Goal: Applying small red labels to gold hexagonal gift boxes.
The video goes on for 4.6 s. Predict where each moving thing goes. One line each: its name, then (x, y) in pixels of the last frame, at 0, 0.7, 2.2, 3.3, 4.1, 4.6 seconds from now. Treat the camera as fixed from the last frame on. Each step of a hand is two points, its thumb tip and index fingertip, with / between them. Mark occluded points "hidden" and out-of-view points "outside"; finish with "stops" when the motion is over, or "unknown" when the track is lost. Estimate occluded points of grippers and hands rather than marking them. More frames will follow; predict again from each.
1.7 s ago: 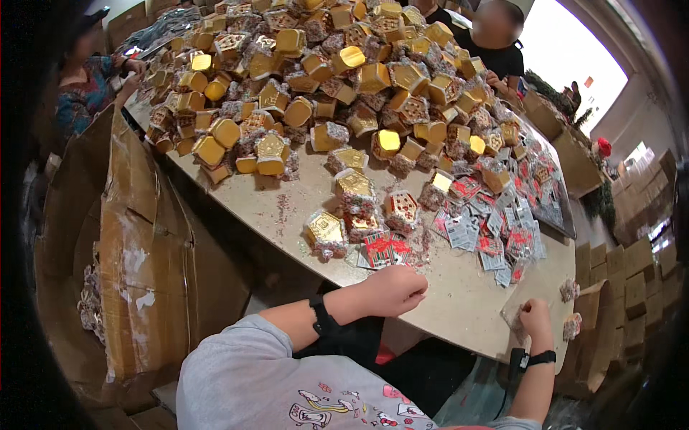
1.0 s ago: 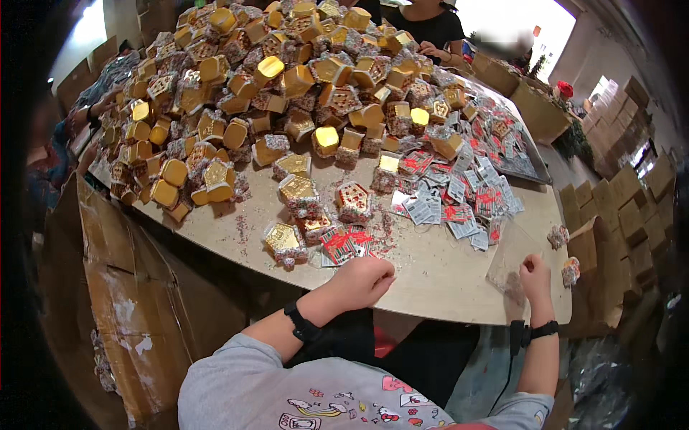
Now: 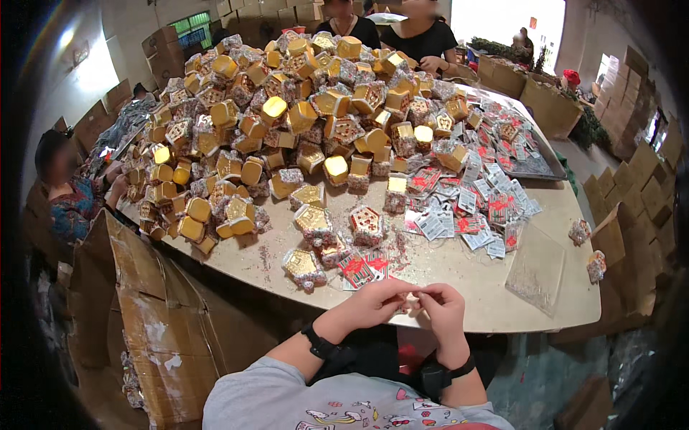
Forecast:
red and white hang tag with string: (410, 301) (401, 290) (401, 292) (405, 291) (399, 301) (392, 290)
left hand: (398, 302)/(416, 289) (398, 302)/(405, 295) (397, 307)/(402, 298) (402, 307)/(407, 297) (398, 301)/(399, 297) (288, 196)/(290, 182)
right hand: (419, 294)/(419, 290) (404, 303)/(406, 300) (398, 307)/(391, 307) (403, 305)/(397, 306) (406, 301)/(400, 299) (407, 295)/(403, 294)

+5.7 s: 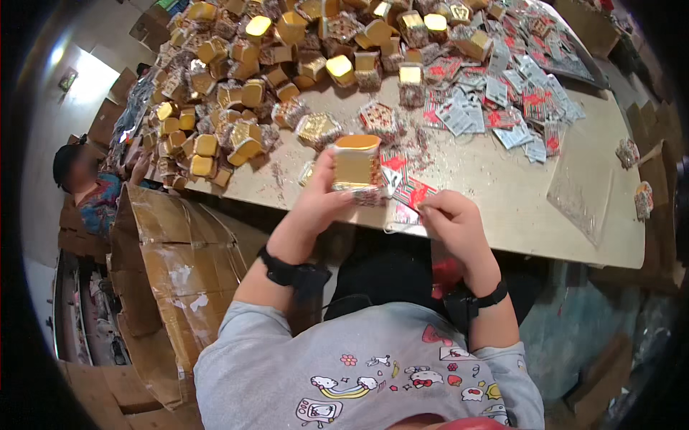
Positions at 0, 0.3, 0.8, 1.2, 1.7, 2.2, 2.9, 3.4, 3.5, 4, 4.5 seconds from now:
gold gingerbread house ornament with sprinkled roof: (358, 169) (395, 155) (404, 164) (406, 165) (405, 166) (406, 165) (404, 166) (404, 165) (404, 164) (408, 163) (410, 167)
red and white hang tag with string: (412, 198) (418, 202) (426, 200) stops
left hand: (349, 176)/(345, 137) (363, 150)/(397, 145) (381, 165)/(403, 152) (379, 160)/(407, 153) (386, 169)/(403, 155) (394, 171)/(396, 151) (391, 174)/(386, 148) (382, 166)/(398, 152) (379, 164)/(397, 152) (392, 163)/(399, 150) (396, 175)/(398, 150)
right hand: (425, 211)/(421, 207) (426, 206)/(423, 200) (430, 204)/(427, 198) (433, 202)/(430, 196) (435, 202)/(431, 194) stops

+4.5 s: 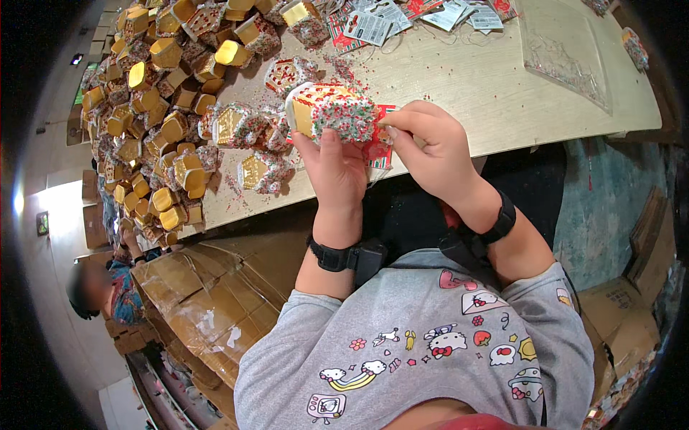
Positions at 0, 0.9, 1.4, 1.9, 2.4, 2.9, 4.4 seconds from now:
gold gingerbread house ornament with sprinkled roof: (333, 112) (331, 115) (309, 112) (303, 113) (296, 118) (299, 115) (302, 115)
red and white hang tag with string: (380, 140) (377, 137) (360, 124) (340, 110) (348, 118) (351, 116) (356, 114)
left hand: (324, 128)/(318, 99) (331, 128)/(302, 106) (281, 127)/(305, 96) (269, 134)/(309, 97) (264, 141)/(300, 101) (269, 138)/(304, 97) (271, 136)/(304, 97)
right hand: (394, 131)/(386, 123) (392, 131)/(382, 124) (353, 125)/(343, 119) (342, 136)/(334, 128) (352, 143)/(344, 135) (349, 145)/(338, 138) (354, 143)/(345, 138)

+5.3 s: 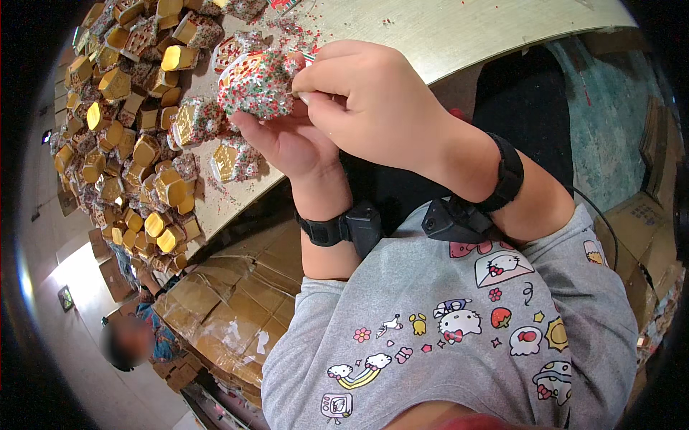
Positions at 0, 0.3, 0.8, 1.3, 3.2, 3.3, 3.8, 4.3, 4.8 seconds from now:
gold gingerbread house ornament with sprinkled roof: (256, 84) (255, 83) (254, 83) (254, 83) (265, 80) stops
left hand: (228, 120)/(254, 67) (230, 117)/(255, 68) (230, 116)/(255, 67) (229, 116)/(251, 68) (236, 108)/(266, 60) (236, 107)/(266, 60) (235, 103)/(270, 56) stops
right hand: (316, 92)/(302, 86) (315, 90)/(300, 84) (316, 88)/(302, 85) (316, 91)/(303, 85) (328, 94)/(329, 92) (328, 93)/(330, 91) (323, 98)/(322, 91) (325, 108)/(330, 97) (318, 103)/(329, 92)

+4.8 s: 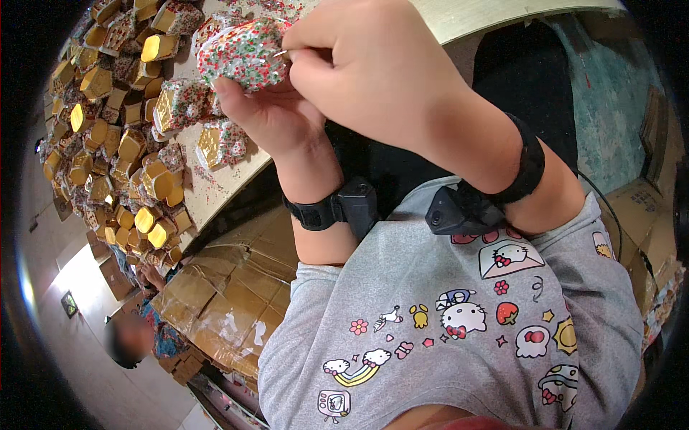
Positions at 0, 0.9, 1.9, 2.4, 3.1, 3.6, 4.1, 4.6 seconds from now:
gold gingerbread house ornament with sprinkled roof: (244, 55) (243, 58) (237, 85) (221, 102) (220, 117) (233, 119) (244, 123) (241, 130)
red and white hang tag with string: hidden (290, 27) (300, 57) (303, 104) (294, 94) (300, 76) (300, 72) (290, 69)
left hand: (214, 85)/(251, 38) (215, 88)/(255, 43) (211, 84)/(192, 86) (197, 98)/(156, 122) (209, 120)/(156, 138) (223, 126)/(165, 134) (213, 147)/(180, 123) (232, 153)/(169, 142)
right hand: (299, 77)/(312, 65) (299, 86)/(310, 76) (316, 73)/(287, 64) (311, 91)/(304, 94) (310, 107)/(309, 106) (316, 118)/(310, 117) (311, 139)/(311, 142) (317, 140)/(310, 118)

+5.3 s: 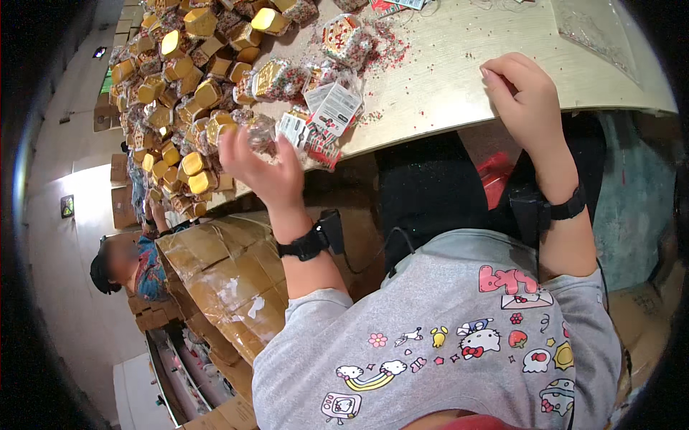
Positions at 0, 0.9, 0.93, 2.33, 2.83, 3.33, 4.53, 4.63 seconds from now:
red and white hang tag with string: (323, 152) (359, 110) (354, 114) (351, 107) (357, 107) (373, 94) (358, 104) (358, 101)
left hand: (275, 135)/(233, 131) (382, 130)/(375, 137) (378, 134)/(372, 141) (379, 129)/(384, 105) (385, 128)/(387, 99) (412, 117)/(419, 92) (430, 123)/(420, 121) (435, 122)/(424, 117)
right hand: (490, 73)/(489, 71) (579, 15)/(579, 13) (587, 0)/outside (608, 17)/(596, 2) (607, 25)/(600, 11) (437, 110)/(433, 100) (447, 105)/(452, 105) (451, 100)/(456, 100)

